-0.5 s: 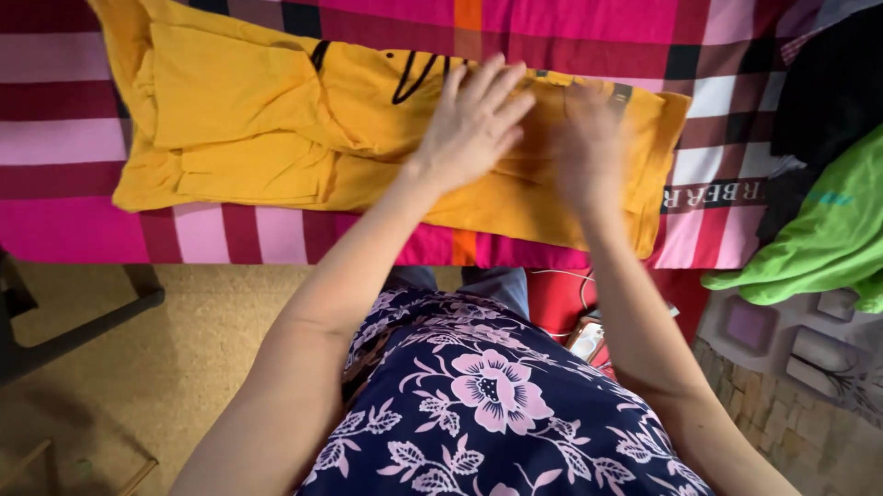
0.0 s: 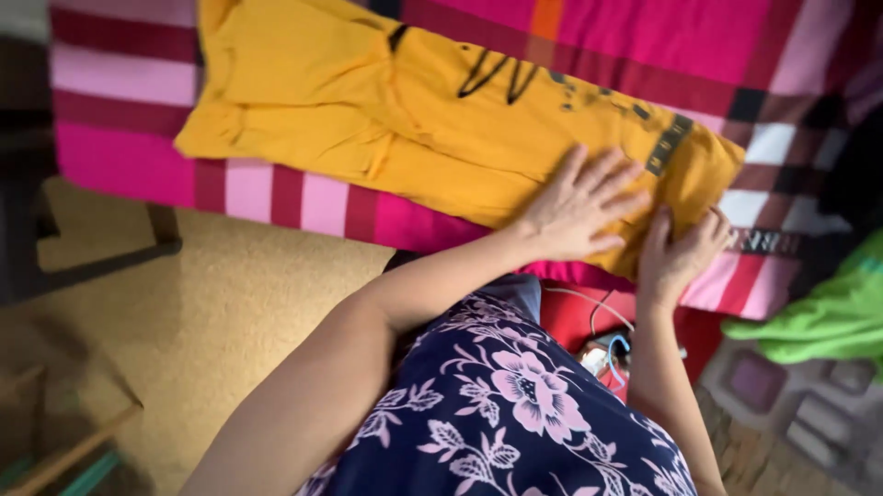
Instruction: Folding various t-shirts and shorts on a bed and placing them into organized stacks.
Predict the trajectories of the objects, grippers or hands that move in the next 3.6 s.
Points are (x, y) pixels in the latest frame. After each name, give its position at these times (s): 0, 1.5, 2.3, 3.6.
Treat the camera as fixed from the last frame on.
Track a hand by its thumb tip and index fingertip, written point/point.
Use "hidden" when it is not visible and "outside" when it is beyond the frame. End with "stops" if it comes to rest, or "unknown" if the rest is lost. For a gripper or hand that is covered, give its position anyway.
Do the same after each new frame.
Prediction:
yellow t-shirt with black print: (455, 127) (336, 102) (234, 69) (339, 97)
left hand: (614, 233)/(638, 178) (451, 98)/(436, 36) (244, 116)/(269, 97) (302, 133)/(310, 111)
right hand: (664, 212)/(704, 205) (450, 147)/(454, 93) (236, 63)/(208, 12) (398, 91)/(397, 74)

